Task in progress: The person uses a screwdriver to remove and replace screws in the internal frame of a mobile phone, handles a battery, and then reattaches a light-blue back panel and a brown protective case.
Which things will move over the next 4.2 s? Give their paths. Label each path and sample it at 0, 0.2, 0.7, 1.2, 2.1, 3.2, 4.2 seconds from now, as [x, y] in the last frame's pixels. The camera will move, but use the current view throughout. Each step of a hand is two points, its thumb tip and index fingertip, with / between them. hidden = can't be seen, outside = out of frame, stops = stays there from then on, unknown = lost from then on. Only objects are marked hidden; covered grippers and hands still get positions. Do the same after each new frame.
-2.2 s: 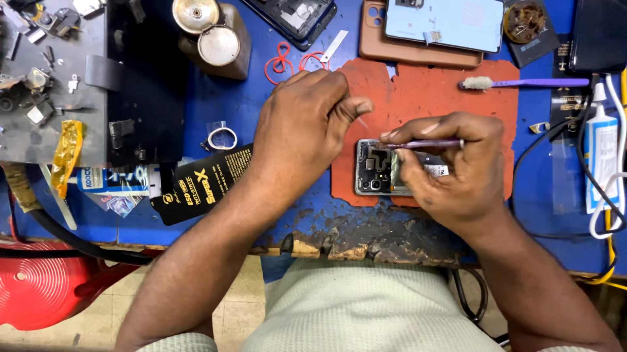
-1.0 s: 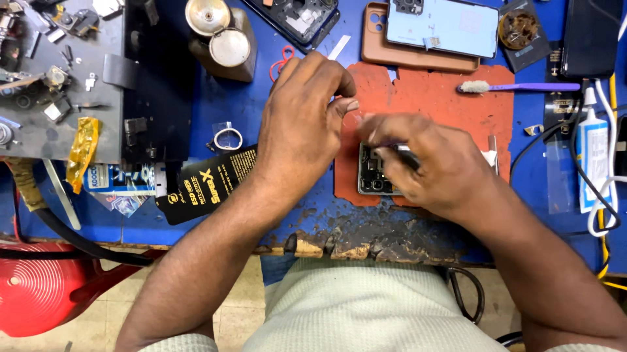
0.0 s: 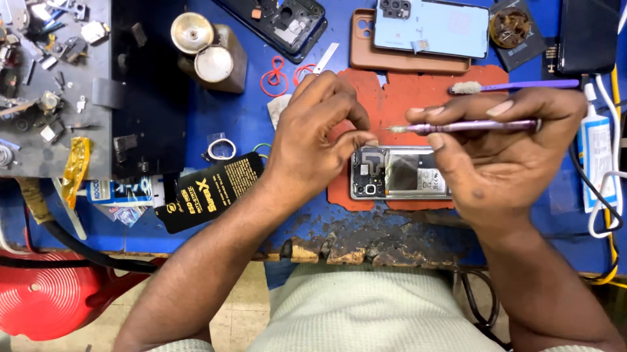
purple metal precision tool: [462, 126] [453, 134] [434, 150] [439, 189] [402, 198] hidden [477, 8]
left hand: [375, 140]/[357, 126] [383, 147]/[362, 127] [371, 145]/[361, 130] [351, 138]/[368, 108] [357, 127]/[357, 106] [360, 131]/[360, 110] [361, 125]/[361, 106]
right hand: [433, 129]/[495, 118] [427, 139]/[484, 123] [411, 155]/[446, 151] [424, 190]/[451, 177] [399, 206]/[435, 190] [387, 215]/[401, 199] [471, 4]/outside

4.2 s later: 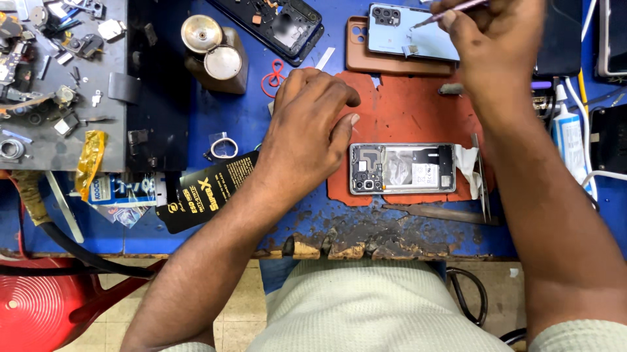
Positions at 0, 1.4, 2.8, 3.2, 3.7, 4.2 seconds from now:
purple metal precision tool: [453, 11] [451, 122] [404, 184] [393, 188] [370, 184] hidden
left hand: [352, 120]/[352, 101] [370, 132]/[364, 123] [350, 118]/[346, 111] [356, 115]/[348, 110] [358, 121]/[351, 114] [360, 126]/[348, 117]
right hand: [447, 8]/outside [432, 126]/[486, 115] [395, 188]/[415, 172] [377, 199]/[394, 187] [375, 207]/[380, 190] [360, 203]/[370, 189]

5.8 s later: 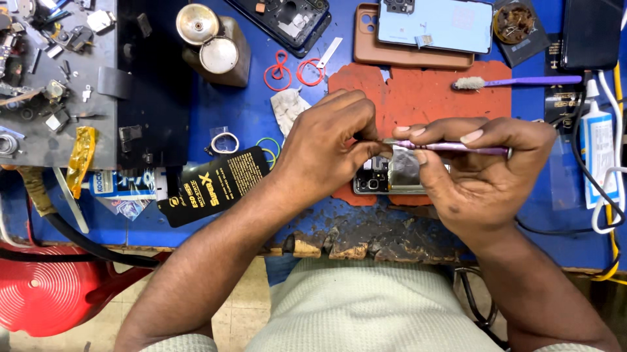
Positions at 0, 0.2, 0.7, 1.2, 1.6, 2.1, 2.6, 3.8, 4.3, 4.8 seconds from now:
purple metal precision tool: [449, 147] [448, 147] [446, 149] [458, 158] [414, 169] [403, 172] [395, 178] [431, 165] [401, 161] [386, 170]
left hand: [389, 153]/[361, 136] [390, 152]/[362, 138] [391, 153]/[362, 139] [372, 132]/[347, 118] [364, 125]/[346, 115] [366, 126]/[352, 116] [364, 123]/[353, 113] [368, 126]/[345, 117] [367, 122]/[346, 113] [366, 120]/[346, 113]
right hand: [422, 150]/[480, 134] [422, 150]/[481, 137] [422, 154]/[480, 139] [430, 161]/[486, 145] [401, 176]/[430, 155] [388, 182]/[401, 166] [386, 188]/[392, 168] [402, 168]/[435, 148] [379, 169]/[409, 145] [376, 173]/[385, 156]

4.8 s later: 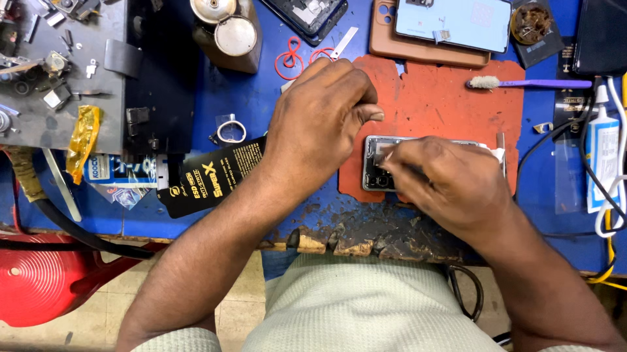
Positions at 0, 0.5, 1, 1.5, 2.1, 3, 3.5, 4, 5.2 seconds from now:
purple metal precision tool: [400, 164] [397, 159] [394, 154] [452, 154] [554, 175] [515, 177] [512, 177] [515, 173] [503, 174]
left hand: [385, 111]/[364, 102] [377, 102]/[362, 95] [377, 102]/[362, 95] [375, 98]/[360, 94] [367, 99]/[351, 98] [358, 94]/[346, 95] [383, 115]/[373, 116] [445, 203]/[440, 193] [429, 146]/[434, 144]
right hand: [388, 167]/[400, 150] [386, 167]/[392, 144] [377, 165]/[389, 143] [419, 158]/[455, 136] [523, 163]/[594, 157] [480, 171]/[537, 164] [482, 170]/[537, 163] [483, 167]/[540, 159] [476, 177]/[500, 159]

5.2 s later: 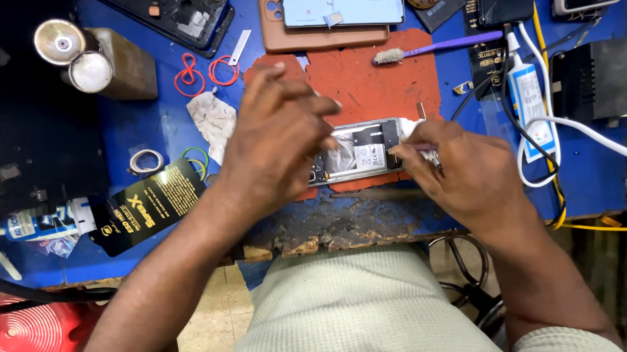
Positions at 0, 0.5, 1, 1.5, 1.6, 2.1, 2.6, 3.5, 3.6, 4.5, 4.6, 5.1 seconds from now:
purple metal precision tool: [421, 147] [417, 141] [428, 144] [442, 139] [441, 139] [428, 141] [427, 143] [446, 143] [440, 144] [448, 125] [468, 113] [437, 125]
left hand: [332, 137]/[329, 135] [315, 68]/[290, 77] [307, 66]/[267, 101] [302, 69]/[270, 101] [303, 71]/[271, 103] [316, 82]/[282, 106] [328, 111]/[315, 106] [355, 143]/[336, 127] [356, 145]/[335, 128] [377, 185]/[364, 109] [372, 191]/[363, 117] [354, 191]/[355, 124]
right hand: [399, 155]/[413, 133] [392, 148]/[410, 125] [410, 144]/[432, 115] [421, 145]/[453, 121] [421, 145]/[452, 122] [406, 147]/[419, 126] [409, 146]/[420, 126] [421, 143]/[477, 130] [412, 145]/[471, 135] [422, 125]/[482, 112] [439, 115]/[500, 103] [415, 128]/[450, 108]

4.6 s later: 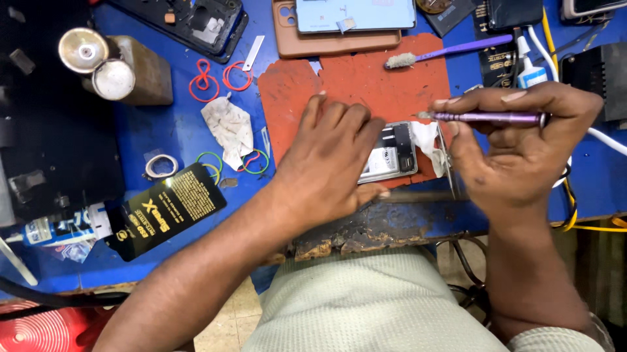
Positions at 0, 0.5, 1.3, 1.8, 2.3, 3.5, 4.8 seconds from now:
purple metal precision tool: [482, 116] [449, 128] [441, 128] [440, 129] [436, 126] outside outside
left hand: [385, 194]/[377, 121] [367, 193]/[368, 128] [368, 194]/[369, 125] [367, 194]/[370, 128] [368, 194]/[371, 128] [325, 131]/[334, 108] [274, 89]/[268, 53]
right hand: [452, 119]/[514, 107] [428, 131]/[464, 112] [415, 129]/[437, 109] [409, 129]/[436, 107] [413, 131]/[434, 107] outside outside

